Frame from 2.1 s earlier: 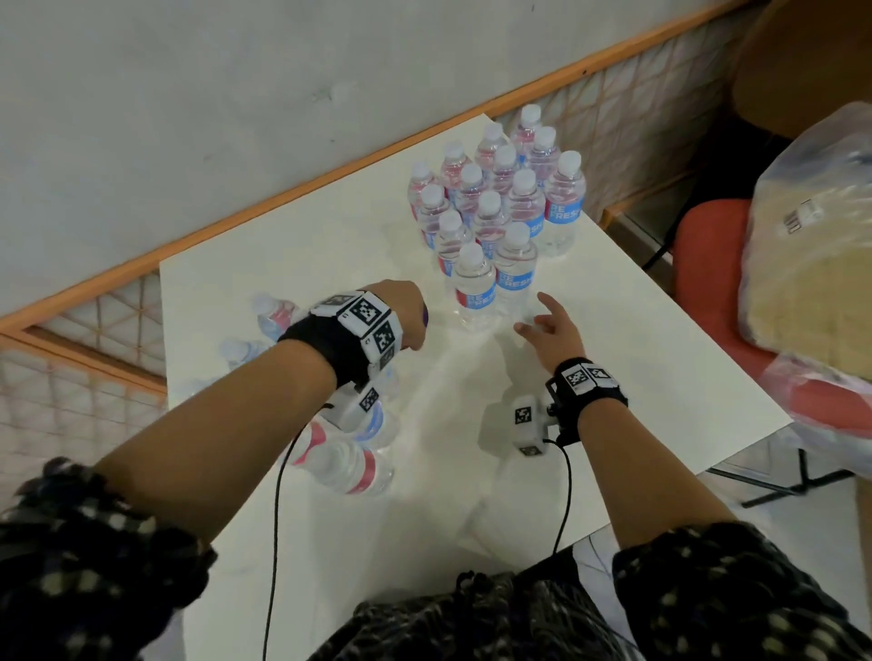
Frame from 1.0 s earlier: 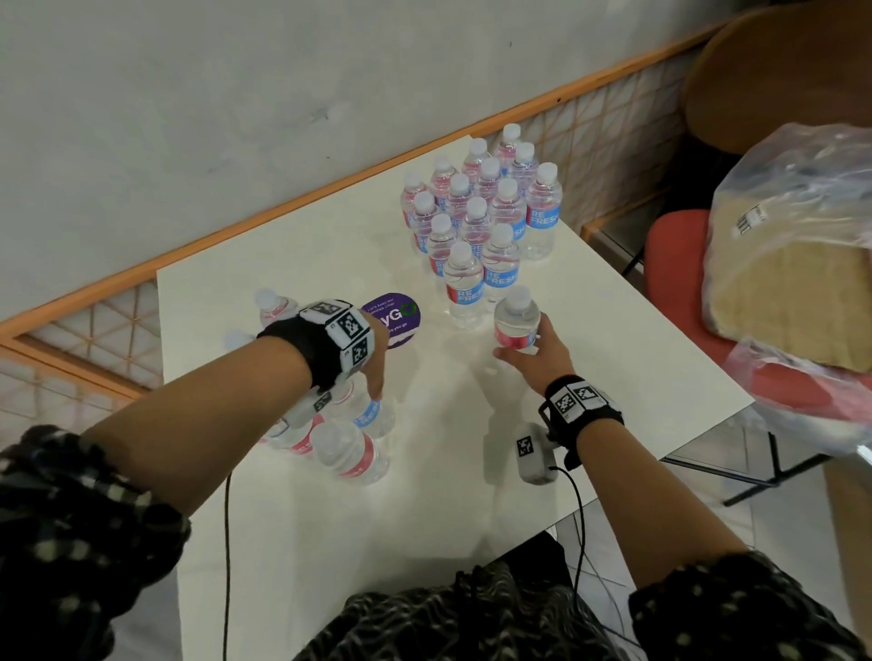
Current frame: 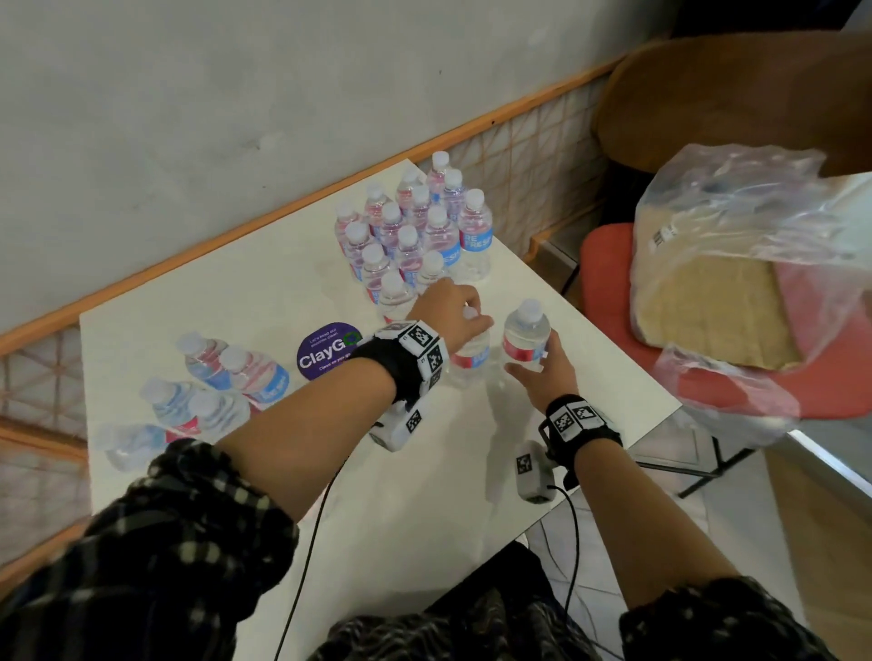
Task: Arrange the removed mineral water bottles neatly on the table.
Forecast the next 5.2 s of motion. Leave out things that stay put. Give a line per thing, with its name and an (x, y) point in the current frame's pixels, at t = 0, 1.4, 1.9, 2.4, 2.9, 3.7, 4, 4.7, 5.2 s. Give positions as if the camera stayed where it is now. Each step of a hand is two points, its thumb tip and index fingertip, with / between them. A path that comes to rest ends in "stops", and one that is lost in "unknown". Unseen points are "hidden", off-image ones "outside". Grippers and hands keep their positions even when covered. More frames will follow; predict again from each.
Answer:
small clear water bottle: (526, 337) (514, 272) (504, 264) (500, 258) stops
small clear water bottle: (470, 348) (481, 280) (471, 281) (470, 279) (469, 277) (463, 271) stops
left hand: (493, 324)/(474, 319) (482, 260)/(473, 239) (471, 261)/(465, 243) (470, 260)/(467, 242) (463, 253)/(462, 241) (445, 301)/(432, 217) (429, 306)/(414, 229) (326, 340)/(309, 306) (268, 531)/(276, 480)
right hand: (508, 366)/(535, 326) (503, 311)/(521, 281) (496, 300)/(513, 278) (496, 295)/(509, 275) (497, 290)/(507, 275) (496, 292)/(508, 278) (496, 292)/(510, 278) (513, 321)/(524, 310) (475, 373)/(474, 361)

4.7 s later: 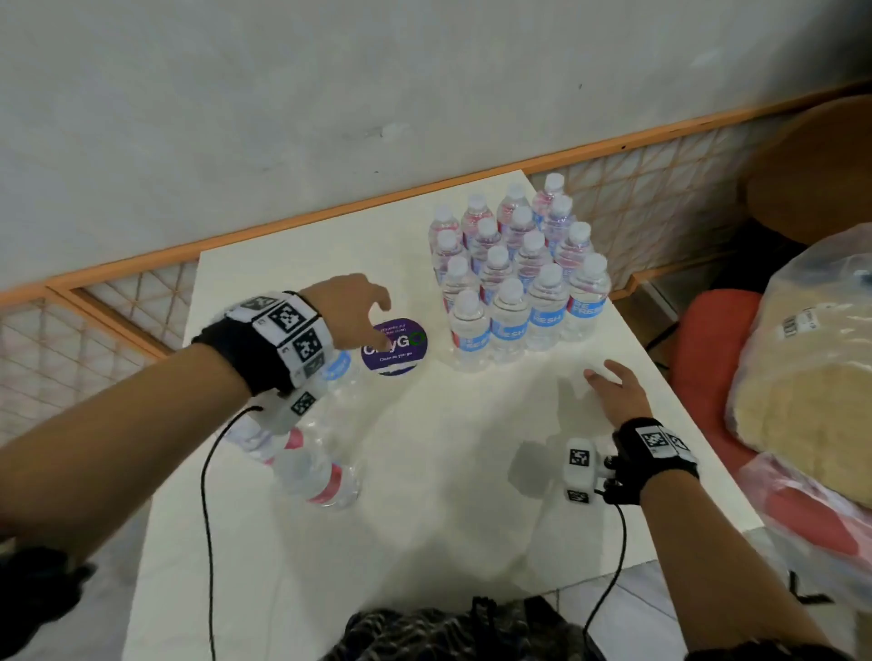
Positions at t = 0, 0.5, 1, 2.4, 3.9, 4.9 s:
small clear water bottle: (319, 477) (336, 471) (467, 419) (555, 407) (551, 401) (594, 377)
small clear water bottle: (335, 368) (335, 368) (335, 368) (335, 368) (335, 368) (562, 365)
small clear water bottle: (288, 326) (288, 326) (288, 326) (288, 326) (438, 419) (515, 396)
left hand: (392, 343)/(386, 304) (292, 509)/(313, 461) (445, 413)/(433, 406) (415, 375)/(406, 353) (458, 403)/(464, 370) (581, 356)/(568, 329)
right hand: (586, 370)/(601, 361) (530, 414)/(533, 401) (428, 467)/(446, 408) (470, 464)/(553, 420) (473, 446)/(562, 412) (576, 409)/(616, 377)

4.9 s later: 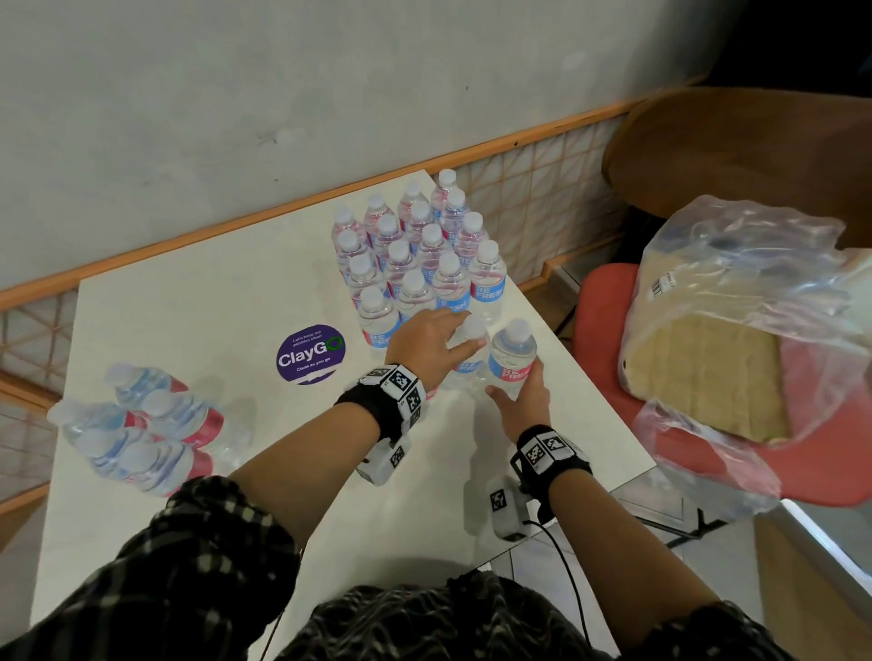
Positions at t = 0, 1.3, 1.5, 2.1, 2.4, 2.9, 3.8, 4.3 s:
small clear water bottle: (511, 358) (519, 335) stops
small clear water bottle: (469, 349) (473, 337) stops
small clear water bottle: (428, 384) (404, 363) (400, 361) (398, 364) (396, 358) (399, 358) (390, 362) (388, 357)
left hand: (481, 336)/(469, 314) (426, 325)/(406, 312) (409, 345)/(402, 323) (415, 392)/(380, 358) (416, 387)/(382, 372) (421, 387)/(389, 372) (420, 396)/(373, 386) (494, 354)/(457, 317)

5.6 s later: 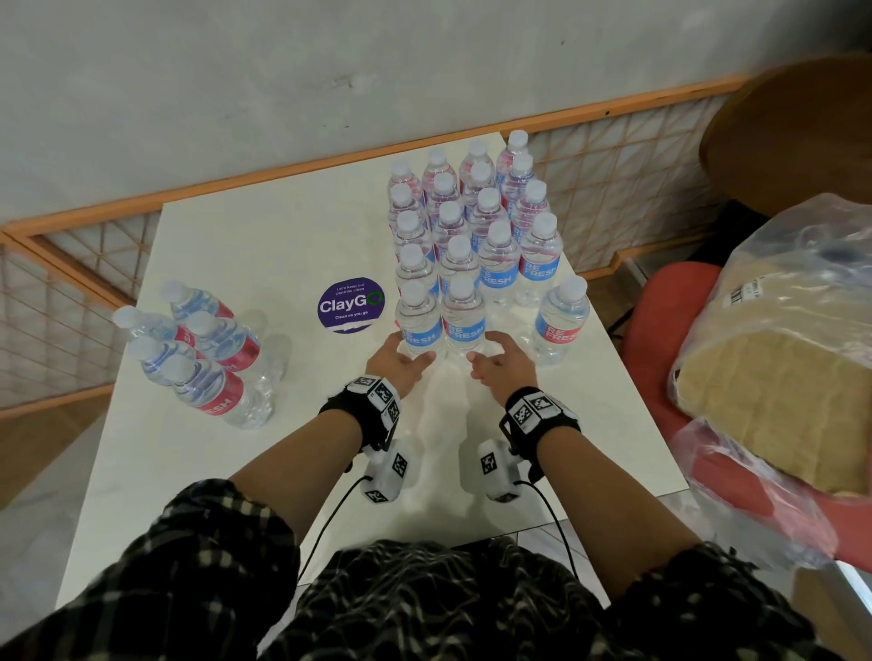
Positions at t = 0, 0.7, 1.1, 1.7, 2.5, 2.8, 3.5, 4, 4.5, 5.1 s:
small clear water bottle: (560, 319) (561, 318) (522, 310) (510, 305) (503, 308) (502, 301) stops
small clear water bottle: (229, 345) (229, 345) (229, 345) (229, 345) (249, 344) (299, 347) (526, 369) (553, 341) (559, 330) (561, 299)
small clear water bottle: (213, 388) (213, 388) (213, 388) (213, 388) (213, 388) (213, 388) (213, 388) (213, 388) (215, 388) (342, 356)
left hand: (434, 349)/(404, 332) (441, 342)/(412, 328) (436, 346)/(408, 327) (376, 328)/(368, 308) (229, 311)/(229, 289) (307, 331)/(318, 317) (533, 342)/(548, 327) (362, 331)/(360, 323) (268, 375)/(217, 419) (374, 376)/(342, 362)
right hand: (468, 352)/(483, 336) (533, 353)/(573, 341) (497, 339)/(531, 320) (490, 334)/(517, 312) (495, 338)/(524, 303) (494, 333)/(524, 303) (530, 398)/(527, 360) (522, 367)/(555, 333) (528, 358)/(565, 330) (541, 338)/(576, 309)

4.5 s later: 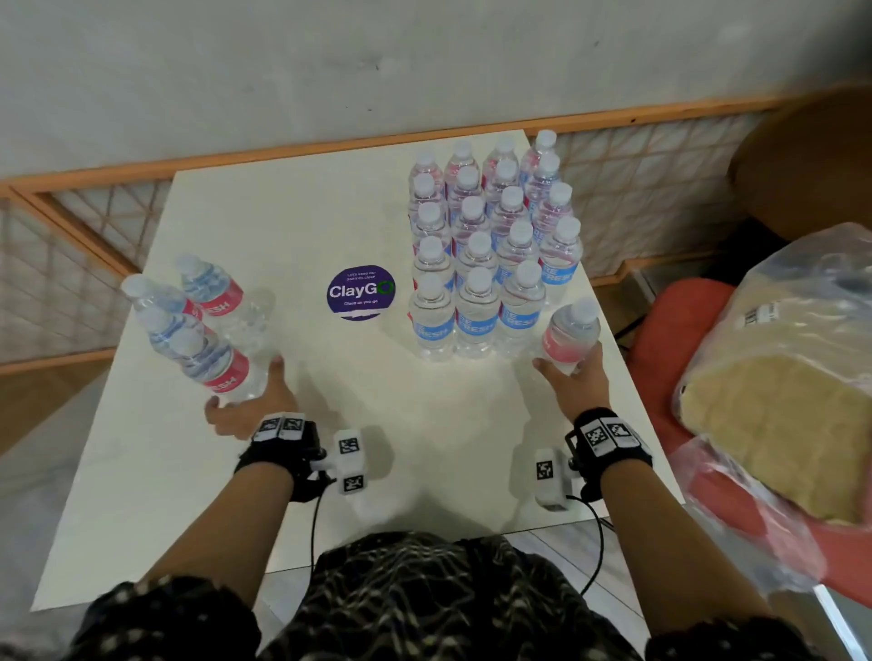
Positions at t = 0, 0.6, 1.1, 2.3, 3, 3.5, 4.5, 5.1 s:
small clear water bottle: (570, 337) (574, 305) (568, 314) (566, 303) (565, 303) (563, 299) stops
small clear water bottle: (222, 367) (351, 344) (386, 343) (429, 361) (439, 360) stops
small clear water bottle: (177, 338) (177, 338) (177, 338) (177, 338) (177, 338) (177, 338) (201, 336) (419, 427)
left hand: (274, 356)/(219, 397) (380, 366)/(349, 350) (410, 370)/(385, 340) (433, 400)/(422, 364) (446, 390)/(431, 351) (443, 387)/(427, 367) (233, 326)/(175, 322) (429, 461)/(436, 406)
right hand: (537, 362)/(575, 337) (551, 343)/(587, 317) (540, 348)/(571, 322) (542, 342)/(570, 317) (543, 341)/(571, 317) (544, 336)/(570, 314) (543, 351)/(573, 328) (536, 387)/(542, 373)

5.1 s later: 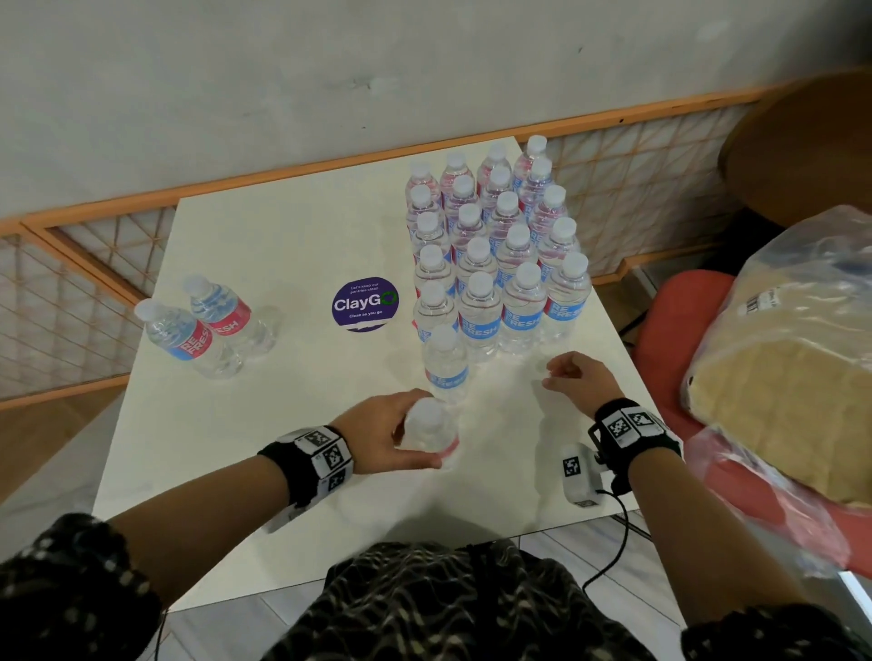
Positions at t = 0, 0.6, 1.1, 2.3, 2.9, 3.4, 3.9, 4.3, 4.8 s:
small clear water bottle: (431, 431) (553, 379) (539, 366) (529, 356) (510, 357) (490, 356) stops
small clear water bottle: (222, 309) (222, 309) (222, 309) (361, 374) (440, 431) (445, 431) (459, 428) (540, 410) (552, 380)
left hand: (443, 464)/(446, 410) (445, 423)/(449, 420) (207, 343)/(162, 341) (372, 373)/(370, 346) (446, 474)/(452, 423) (455, 474)/(456, 432) (457, 466)/(456, 433) (504, 426)/(503, 427) (407, 424)/(409, 432)
right hand: (544, 386)/(549, 373) (550, 425)/(548, 395) (512, 405)/(535, 378) (506, 395)/(530, 365) (499, 397)/(519, 353) (480, 392)/(503, 354) (500, 405)/(512, 380) (547, 417)/(535, 395) (529, 414)/(560, 372)

